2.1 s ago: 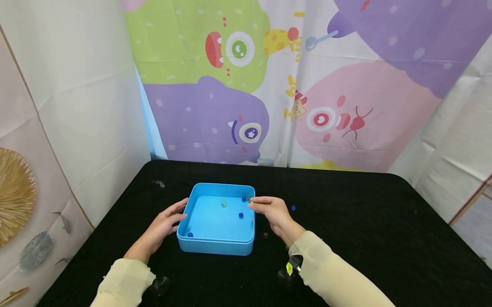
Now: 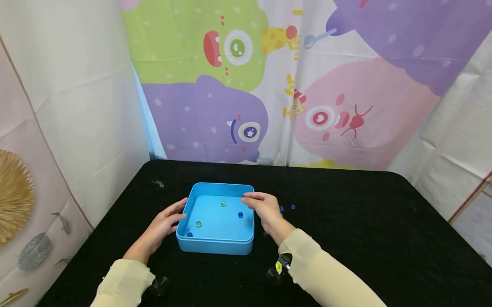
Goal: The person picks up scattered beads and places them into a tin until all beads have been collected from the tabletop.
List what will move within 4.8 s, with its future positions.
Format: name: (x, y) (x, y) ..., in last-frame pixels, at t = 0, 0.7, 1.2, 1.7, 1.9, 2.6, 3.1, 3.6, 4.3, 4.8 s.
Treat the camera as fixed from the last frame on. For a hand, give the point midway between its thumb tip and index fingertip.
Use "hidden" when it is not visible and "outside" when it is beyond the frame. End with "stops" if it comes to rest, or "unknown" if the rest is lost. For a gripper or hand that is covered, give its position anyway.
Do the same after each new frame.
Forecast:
yellow-green glass bead: (288, 232) (288, 232) (288, 232) (288, 232) (289, 232) (287, 227) (279, 220) (270, 211) (260, 204) (250, 199)
right hand: (242, 194) (265, 204) (278, 213) (282, 228) (282, 230) (282, 223) (275, 216) (267, 208) (257, 201) (247, 196)

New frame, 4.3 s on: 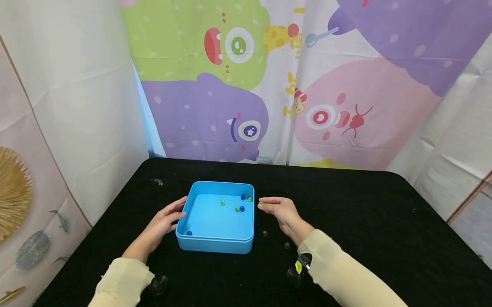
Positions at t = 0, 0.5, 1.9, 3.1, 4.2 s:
yellow-green glass bead: (261, 203) (251, 197) (205, 225) stops
right hand: (257, 199) (247, 194) (227, 190) (255, 197) (279, 218)

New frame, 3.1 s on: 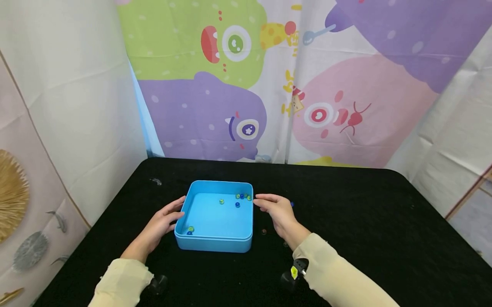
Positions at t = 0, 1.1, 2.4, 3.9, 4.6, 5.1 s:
green glass bead: (285, 244) (285, 244) (285, 241) (266, 217) (253, 206) (239, 201)
right hand: (253, 196) (278, 216) (279, 237) (263, 212) (249, 203) (237, 199)

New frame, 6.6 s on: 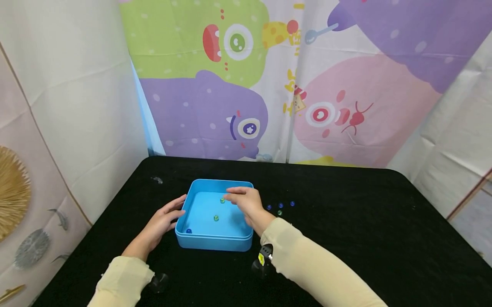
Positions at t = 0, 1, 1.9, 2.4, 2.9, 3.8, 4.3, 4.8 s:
right hand: (225, 190) (240, 194) (264, 201) (282, 201) (288, 195) (286, 202) (287, 201) (283, 202)

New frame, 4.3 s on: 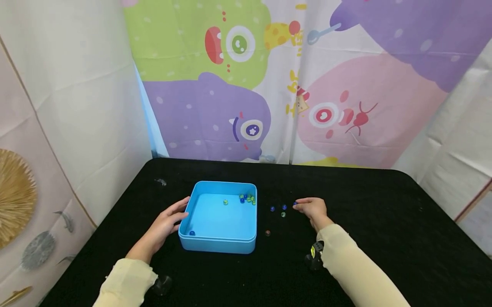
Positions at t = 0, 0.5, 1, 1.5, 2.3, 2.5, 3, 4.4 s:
blue glass bead: (295, 203) (291, 206) (285, 207) (275, 202) (254, 199) (247, 198) (234, 197) (199, 223)
right hand: (291, 202) (287, 204) (281, 204) (271, 199) (250, 196) (244, 196) (232, 195) (247, 197)

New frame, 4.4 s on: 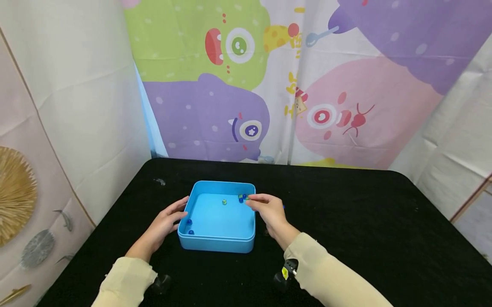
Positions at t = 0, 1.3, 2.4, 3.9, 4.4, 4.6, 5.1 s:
reddish-brown glass bead: (266, 232) (267, 230) (266, 225) (252, 202) (241, 198) (237, 198) (228, 196)
right hand: (246, 197) (263, 224) (262, 222) (249, 198) (239, 195) (235, 194) (227, 194)

